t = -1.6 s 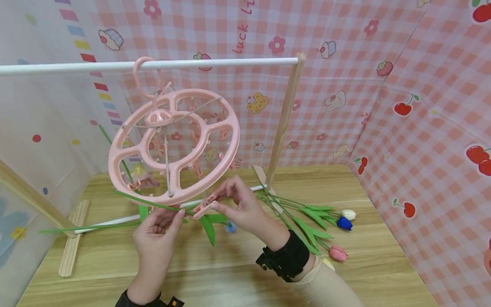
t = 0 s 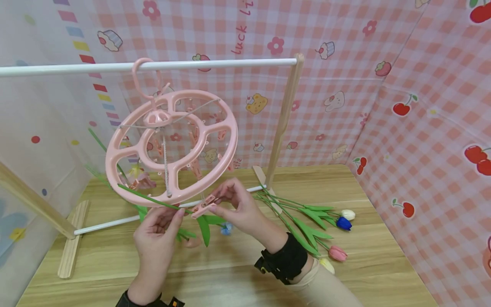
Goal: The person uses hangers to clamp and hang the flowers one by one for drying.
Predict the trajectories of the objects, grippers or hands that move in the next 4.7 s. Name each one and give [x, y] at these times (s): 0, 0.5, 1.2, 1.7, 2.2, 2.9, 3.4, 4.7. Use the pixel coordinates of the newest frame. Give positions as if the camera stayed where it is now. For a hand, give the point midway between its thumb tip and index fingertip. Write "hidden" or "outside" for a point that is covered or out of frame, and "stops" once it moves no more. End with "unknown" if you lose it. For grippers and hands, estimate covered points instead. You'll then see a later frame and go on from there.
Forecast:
pink round clip hanger: [172, 147] [172, 144] [166, 139] [156, 139] stops
light blue artificial flower: [189, 211] [187, 209] [222, 177] stops
left hand: [183, 206] [181, 208] [164, 212] [108, 209] [41, 204] [20, 202] [23, 196] [35, 190]
right hand: [216, 200] [215, 199] [225, 195] [250, 198] [281, 213] [285, 225] [285, 224] [287, 220]

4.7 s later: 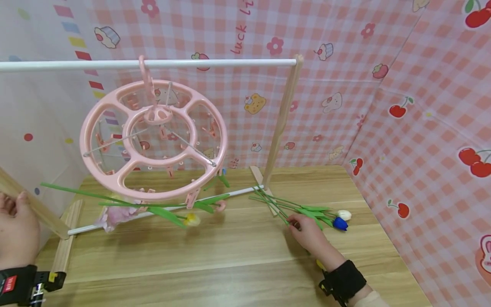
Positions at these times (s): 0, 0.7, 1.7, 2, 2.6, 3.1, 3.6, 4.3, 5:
pale yellow artificial tulip: [289, 225] [286, 219] [284, 216] [281, 210] [263, 203] [245, 207] [230, 217] [219, 222] [216, 221]
right hand: [284, 221] [281, 215] [280, 212] [277, 207] [260, 205] [242, 208] [230, 217] [222, 228] [222, 228]

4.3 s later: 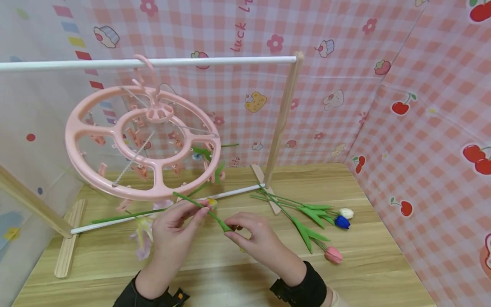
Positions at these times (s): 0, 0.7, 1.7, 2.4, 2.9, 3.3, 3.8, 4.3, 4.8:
pink round clip hanger: [145, 141] [145, 141] [145, 141] [145, 144] [168, 141] [169, 137] [171, 140] stops
pale yellow artificial tulip: [219, 221] [216, 220] [207, 222] [207, 226] [205, 225] [199, 229] [190, 228] [190, 233] [189, 235]
left hand: [208, 205] [216, 213] [205, 217] [207, 221] [205, 221] [197, 223] [189, 223] [188, 227] [188, 229]
right hand: [223, 227] [223, 226] [227, 159] [215, 164] [202, 191] [212, 227] [227, 158] [221, 169] [216, 177]

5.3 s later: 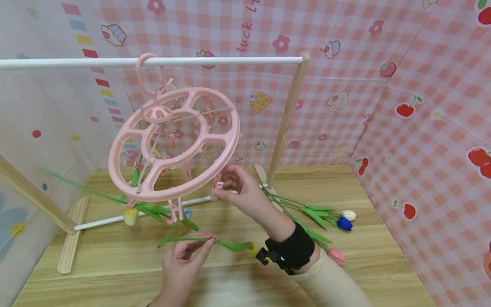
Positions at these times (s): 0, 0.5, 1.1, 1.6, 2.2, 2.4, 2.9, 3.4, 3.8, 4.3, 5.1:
pale yellow artificial tulip: [213, 240] [199, 220] [191, 211] [191, 207] [191, 208] [191, 208] [190, 208] [191, 207] [190, 206] [200, 199] [200, 199]
left hand: [211, 236] [197, 217] [187, 205] [187, 201] [186, 201] [187, 201] [187, 202] [187, 201] [185, 201] [182, 204] [175, 211]
right hand: [216, 182] [214, 186] [215, 189] [217, 190] [214, 192] [214, 193] [214, 193] [211, 193] [209, 193] [215, 188] [233, 194]

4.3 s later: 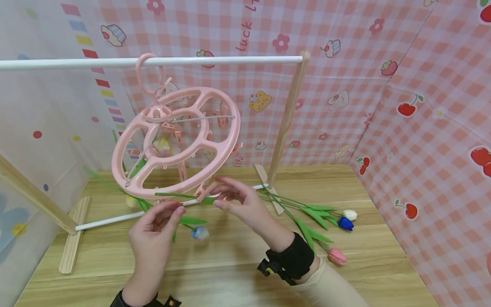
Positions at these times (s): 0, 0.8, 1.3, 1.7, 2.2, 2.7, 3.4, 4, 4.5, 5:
left hand: [182, 204] [175, 211] [139, 208] [82, 203] [23, 205] [11, 190] [34, 183] [40, 184] stops
right hand: [215, 188] [233, 194] [255, 197] [275, 199] [289, 214] [295, 219] [295, 221] [295, 221] [298, 221] [300, 215]

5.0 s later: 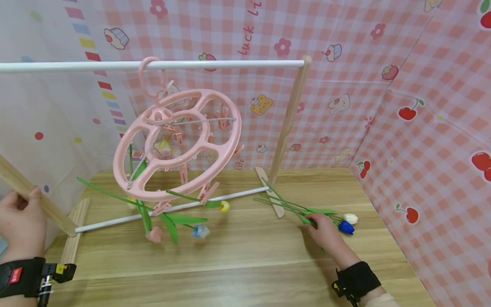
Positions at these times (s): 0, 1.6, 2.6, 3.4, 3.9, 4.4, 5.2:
pink artificial tulip: [304, 219] [296, 209] [261, 205] [232, 231] [229, 233] [230, 233] [224, 235]
right hand: [301, 218] [292, 209] [257, 205] [234, 229] [233, 230] [233, 230] [243, 187]

